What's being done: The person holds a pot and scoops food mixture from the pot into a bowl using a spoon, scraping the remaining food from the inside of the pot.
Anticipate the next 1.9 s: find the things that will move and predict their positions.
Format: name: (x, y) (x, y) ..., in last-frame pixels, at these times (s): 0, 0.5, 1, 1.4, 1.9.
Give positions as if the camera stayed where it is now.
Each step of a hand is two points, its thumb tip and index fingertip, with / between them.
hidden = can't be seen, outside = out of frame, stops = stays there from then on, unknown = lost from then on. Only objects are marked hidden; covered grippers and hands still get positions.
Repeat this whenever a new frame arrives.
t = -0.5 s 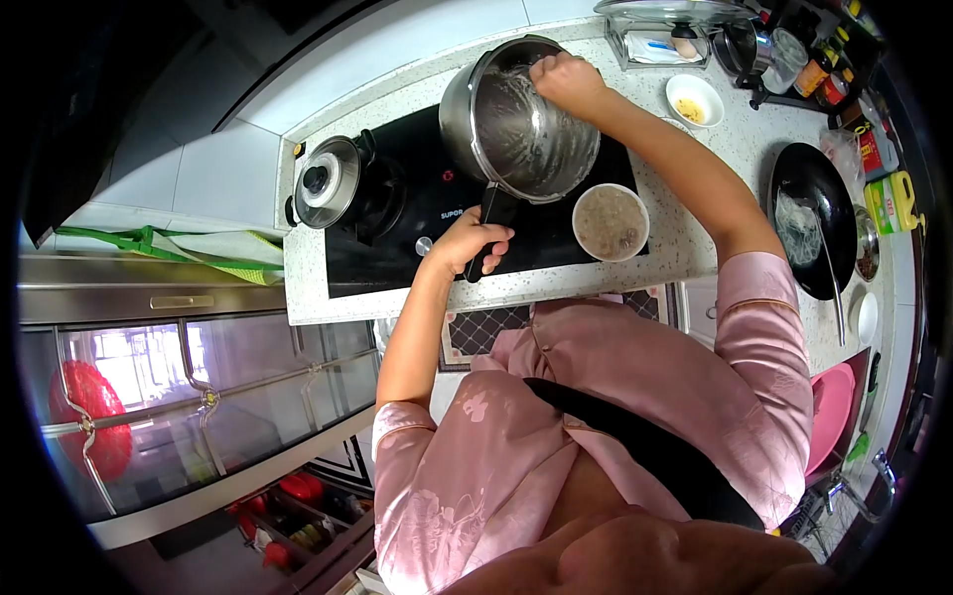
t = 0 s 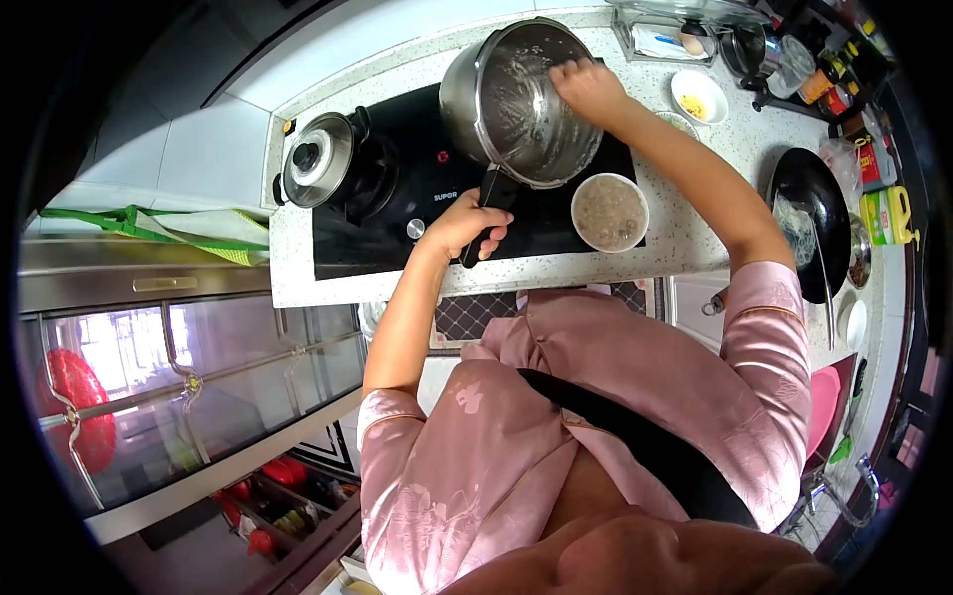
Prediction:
metal spoon: (542, 76) (542, 84) (541, 145) (552, 157) (551, 103)
right hand: (571, 88)/(568, 80) (575, 97)/(571, 90) (569, 134)/(570, 134) (594, 148)/(594, 155) (571, 133)/(568, 135)

